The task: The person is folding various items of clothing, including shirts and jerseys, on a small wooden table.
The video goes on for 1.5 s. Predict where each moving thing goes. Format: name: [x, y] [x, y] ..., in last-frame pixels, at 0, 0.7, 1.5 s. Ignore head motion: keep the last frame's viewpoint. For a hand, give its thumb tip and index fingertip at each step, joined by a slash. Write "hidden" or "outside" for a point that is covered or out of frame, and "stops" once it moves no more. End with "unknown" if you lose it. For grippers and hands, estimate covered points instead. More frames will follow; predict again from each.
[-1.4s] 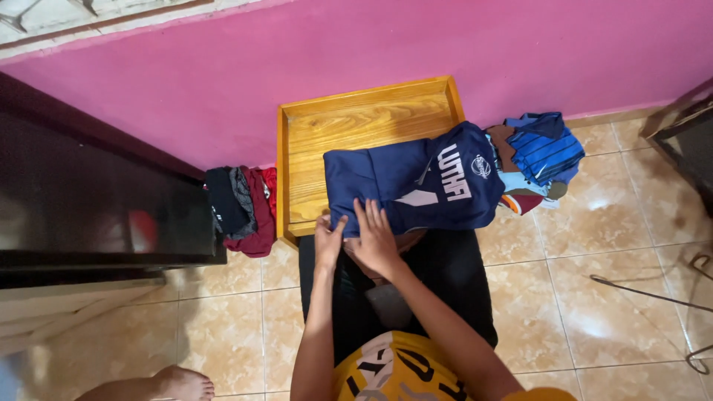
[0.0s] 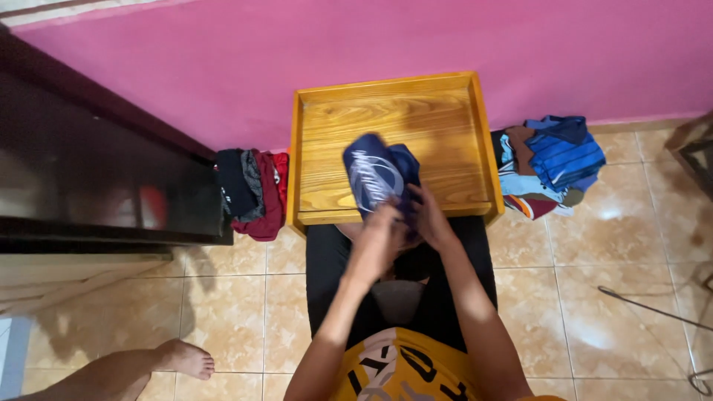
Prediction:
navy blue basketball jersey: [381, 178] [388, 190] [419, 191]
left hand: [405, 225]/[404, 216] [387, 224]/[374, 222] [442, 271]/[444, 245]
right hand: [424, 185]/[410, 183] [394, 188]/[407, 187] [446, 198]/[431, 198]

